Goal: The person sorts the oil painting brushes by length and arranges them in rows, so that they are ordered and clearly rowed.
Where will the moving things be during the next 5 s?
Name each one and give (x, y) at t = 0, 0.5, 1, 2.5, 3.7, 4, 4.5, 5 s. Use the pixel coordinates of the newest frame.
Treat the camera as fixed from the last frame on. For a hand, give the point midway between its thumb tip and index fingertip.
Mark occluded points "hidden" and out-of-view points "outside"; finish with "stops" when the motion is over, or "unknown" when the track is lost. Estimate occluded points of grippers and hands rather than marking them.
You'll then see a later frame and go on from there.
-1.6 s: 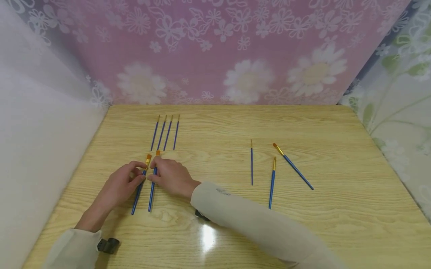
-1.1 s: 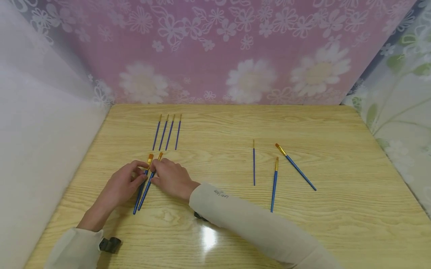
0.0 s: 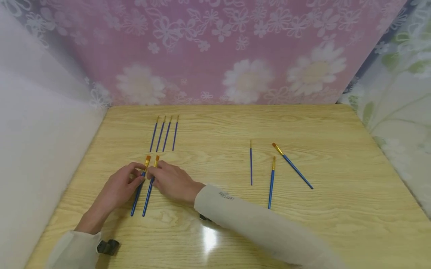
long blue paintbrush with flat bristles: (293, 166) (293, 166) (293, 166) (293, 162) (253, 170) (230, 174) (195, 181) (170, 185)
right hand: (157, 180) (180, 176) (218, 172) (293, 160) (252, 163) (230, 167) (196, 173) (170, 177)

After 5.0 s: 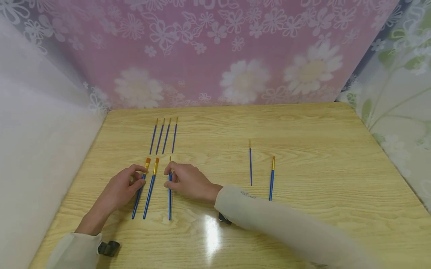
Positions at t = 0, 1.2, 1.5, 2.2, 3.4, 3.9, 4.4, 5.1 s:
long blue paintbrush with flat bristles: (170, 188) (159, 189) stops
long blue paintbrush with rounded bristles: (271, 184) (271, 184) (271, 184) (271, 184) (272, 185) (290, 185) (280, 178) (230, 183)
right hand: (170, 179) (160, 181) (160, 180) (196, 173) (272, 175) (282, 177) (273, 170) (231, 172)

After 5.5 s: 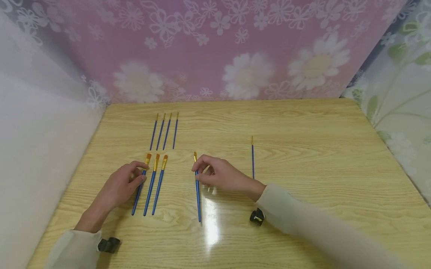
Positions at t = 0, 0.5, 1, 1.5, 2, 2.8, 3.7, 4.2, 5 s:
long blue paintbrush with rounded bristles: (198, 187) (173, 189) (166, 187) stops
short thin blue paintbrush: (253, 159) (253, 159) (253, 159) (253, 159) (253, 159) (253, 159) (258, 160) (261, 157) (251, 150)
right hand: (199, 174) (177, 177) (170, 175) (170, 176) (176, 171) (223, 159) (258, 154) (262, 154) (251, 144)

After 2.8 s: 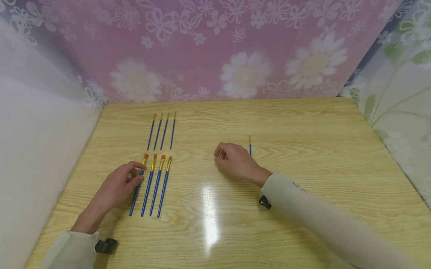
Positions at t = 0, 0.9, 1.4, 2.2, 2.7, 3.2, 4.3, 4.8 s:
short thin blue paintbrush: (251, 155) (256, 159) (259, 156) (248, 149) (217, 139) (195, 135) (178, 130) (179, 128)
right hand: (220, 158) (256, 153) (259, 153) (248, 143) (219, 134) (200, 127) (182, 122) (182, 123)

